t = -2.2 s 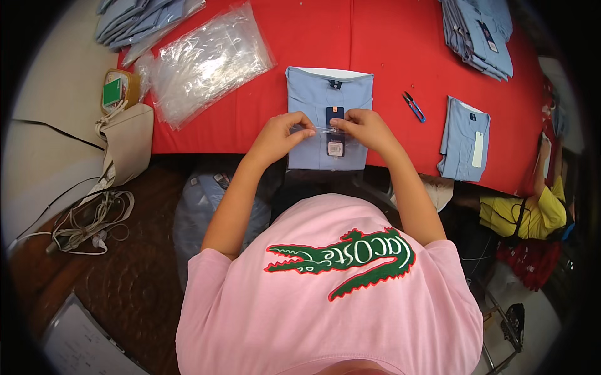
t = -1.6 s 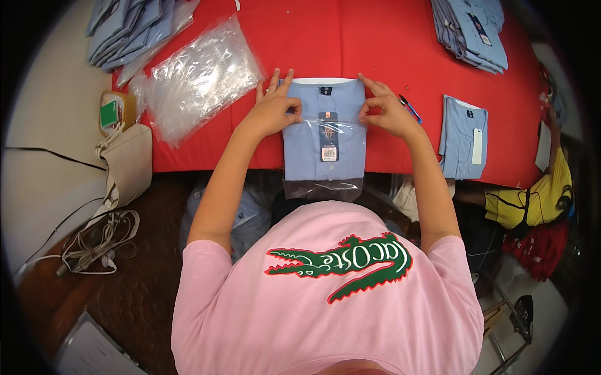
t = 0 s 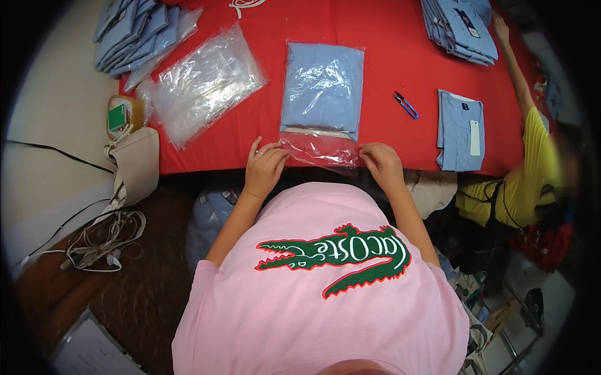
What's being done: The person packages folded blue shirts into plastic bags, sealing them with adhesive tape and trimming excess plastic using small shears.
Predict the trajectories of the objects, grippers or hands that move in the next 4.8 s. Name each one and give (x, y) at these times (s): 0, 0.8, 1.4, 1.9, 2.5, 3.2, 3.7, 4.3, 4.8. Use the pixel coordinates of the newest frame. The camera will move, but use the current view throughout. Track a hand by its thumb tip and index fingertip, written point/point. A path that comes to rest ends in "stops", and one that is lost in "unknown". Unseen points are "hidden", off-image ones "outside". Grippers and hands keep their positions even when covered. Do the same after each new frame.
folded blue shirt: (322, 89) (322, 89) (322, 89) (321, 98) (319, 97) (317, 97) (314, 92) (314, 92) (310, 99)
clear plastic bag: (322, 101) (321, 109) (319, 110) (318, 100) (318, 98) (316, 98) (314, 92) (314, 92) (310, 99)
left hand: (286, 156)/(286, 153) (287, 181)/(285, 178) (289, 169)/(286, 164) (291, 113)/(291, 115) (287, 106)/(287, 109) (283, 111)/(280, 103) (325, 98)/(330, 74) (323, 97)/(327, 75) (278, 103)/(263, 90)
right hand: (364, 155)/(365, 148) (293, 112)/(299, 79) (348, 184)/(339, 153) (356, 128)/(350, 127) (334, 149)/(333, 139) (351, 115)/(361, 116) (317, 115)/(330, 87) (315, 112)/(327, 86) (305, 160)/(304, 124)

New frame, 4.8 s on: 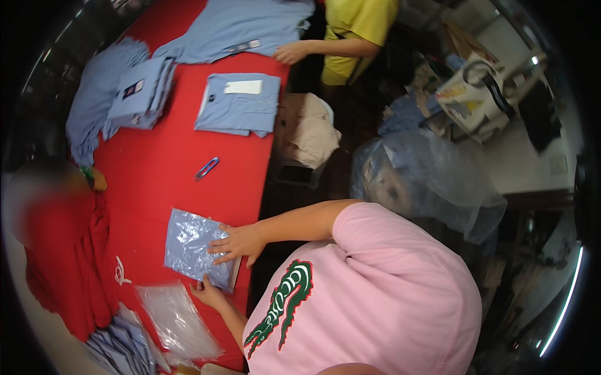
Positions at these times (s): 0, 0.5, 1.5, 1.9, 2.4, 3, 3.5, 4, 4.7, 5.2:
folded blue shirt: (201, 248) (242, 240) (489, 241) (487, 159) (450, 183) (451, 177) hidden hidden hidden hidden
clear plastic bag: (201, 248) (242, 240) (489, 241) (487, 159) (450, 183) (451, 177) hidden hidden hidden hidden
folded blue shirt: (239, 104) (239, 104) (239, 104) (239, 104) (239, 104) (239, 104) (239, 104) (239, 104) (239, 104) (235, 135)
large translucent plastic sack: (423, 183) (423, 183) (430, 183) (429, 178) (434, 176) (414, 169) (414, 169) (414, 169) (414, 169) hidden
left hand: (202, 274)/(191, 280) (189, 242)/(176, 244) (455, 168)/(461, 163) (476, 134)/(488, 131) (476, 131)/(491, 122) (422, 148)/(425, 138) (355, 250)/(353, 244) (315, 271)/(311, 264) outside/(205, 373) outside/(176, 267)
right hand: (249, 267)/(216, 264) (259, 267)/(253, 265) (479, 255)/(481, 249) (474, 174)/(481, 170) (447, 188)/(446, 186) (470, 204)/(459, 200) (555, 260)/(543, 280) (541, 298)/(492, 356) (324, 193)/(333, 195) (235, 125)/(237, 100)

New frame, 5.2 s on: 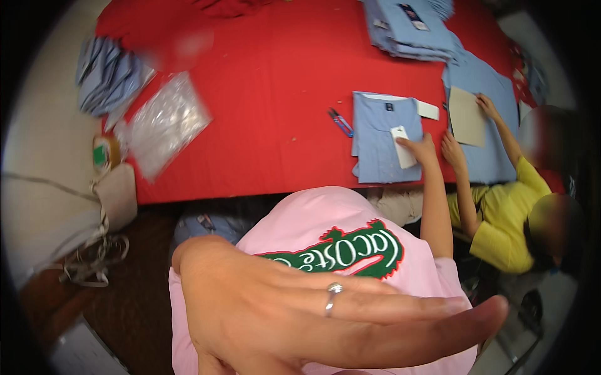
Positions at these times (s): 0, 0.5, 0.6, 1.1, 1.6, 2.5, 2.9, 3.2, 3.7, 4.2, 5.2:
folded blue shirt: (386, 138) (397, 143) (403, 139) (299, 137) (281, 139) stops
clear plastic bag: hidden hidden hidden hidden (164, 125) (224, 65) (249, 75) (249, 78) (237, 70) (361, 113) (300, 181)
left hand: outside (202, 144)/(200, 132) (188, 145)/(187, 136) (183, 145)/(181, 136) (172, 135)/(162, 125) (191, 89)/(180, 75) stops
right hand: (398, 140)/(422, 135) (414, 158)/(410, 154) (420, 157)/(414, 149) (313, 144)/(324, 137) (180, 131)/(160, 109) (223, 36)/(223, 14) (264, 55)/(266, 51) (274, 62)/(273, 54) (267, 44)/(270, 33) (417, 131)/(434, 108) (323, 127)/(326, 112)

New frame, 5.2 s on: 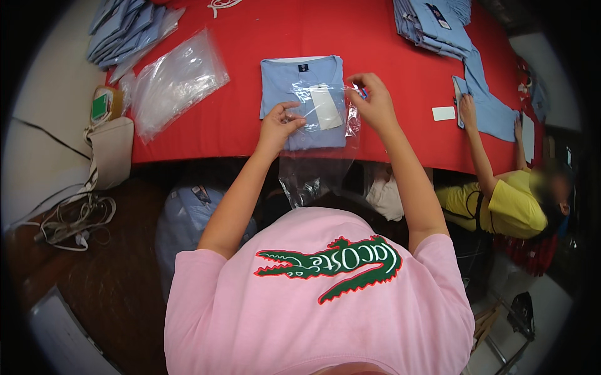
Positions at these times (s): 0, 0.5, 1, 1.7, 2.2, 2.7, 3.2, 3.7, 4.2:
clear plastic bag: (317, 145) (375, 179) (371, 191) (335, 192) (324, 157) (317, 156) (314, 148) (313, 149) (319, 157)
small blue shears: (361, 92) (361, 92) (361, 92) (361, 92) (365, 91) (328, 121) (323, 113) stops
left hand: (302, 120)/(298, 105) (372, 182)/(380, 146) (353, 199)/(349, 195) (308, 195)/(314, 193) (310, 110)/(299, 106) (314, 114)/(308, 111) (306, 108)/(309, 109) (305, 108)/(308, 110) (311, 115)/(308, 110)
right hand: (349, 91)/(351, 79) (398, 164)/(393, 157) (400, 197)/(396, 192) (327, 107)/(329, 86) (364, 98)/(368, 95) (320, 126)/(323, 127) (318, 120)/(320, 117) (320, 115)/(323, 111) (323, 113)/(325, 121)

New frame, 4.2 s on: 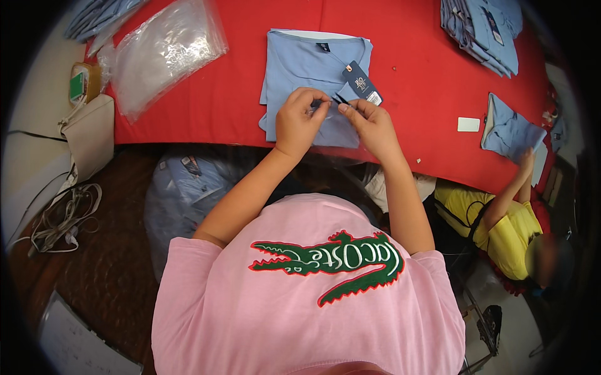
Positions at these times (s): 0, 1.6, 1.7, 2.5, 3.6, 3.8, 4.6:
clear plastic bag: (329, 157) (336, 157) (336, 156) (333, 153) (308, 159) (315, 153) (327, 173)
small blue shears: (345, 104) (375, 65) (382, 64) (420, 108) (395, 91) stops
left hand: (326, 105)/(324, 100) (328, 116)/(327, 109) (326, 117)/(325, 109) (316, 133)/(321, 123) (282, 147)/(284, 140) (288, 141)/(290, 118) (298, 148)/(309, 154)
right hand: (341, 106)/(342, 114) (368, 72)/(361, 71) (376, 69)/(367, 66) (414, 103)/(414, 94) (326, 164)/(331, 153) (344, 151)/(348, 141) (378, 155)/(377, 138)

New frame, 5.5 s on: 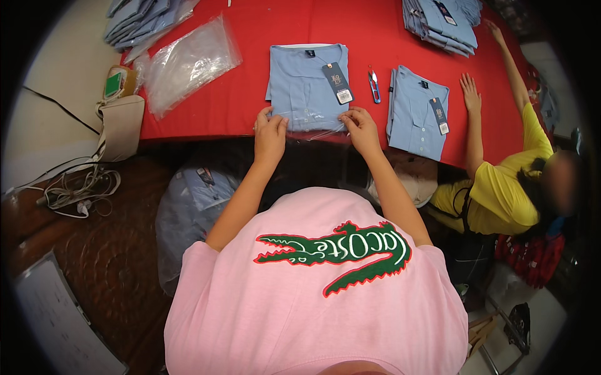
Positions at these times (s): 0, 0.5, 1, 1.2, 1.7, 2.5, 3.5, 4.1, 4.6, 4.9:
folded blue shirt: (309, 88) (309, 88) (300, 102) (300, 100) (299, 102) (300, 101) (306, 107) stops
clear plastic bag: (316, 141) (314, 160) (312, 155) (309, 157) (301, 156) (303, 151) (309, 150) (303, 150) (301, 143) (305, 144)
left hand: (286, 119)/(282, 121) (291, 161)/(289, 158) (290, 148)/(285, 146) (304, 103)/(294, 101) (304, 100)/(291, 82) (274, 144)/(273, 144) (275, 150)/(272, 147) (261, 132)/(262, 132) (261, 120)/(261, 121) (272, 122)/(270, 121)
right hand: (344, 116)/(343, 115) (344, 144)/(343, 141) (347, 137)/(345, 135) (338, 153)/(335, 152) (327, 162)/(322, 159) (336, 133)/(336, 129) (342, 132)/(345, 129) (336, 143)/(340, 139) (332, 133)/(336, 134) (344, 141)/(343, 142)

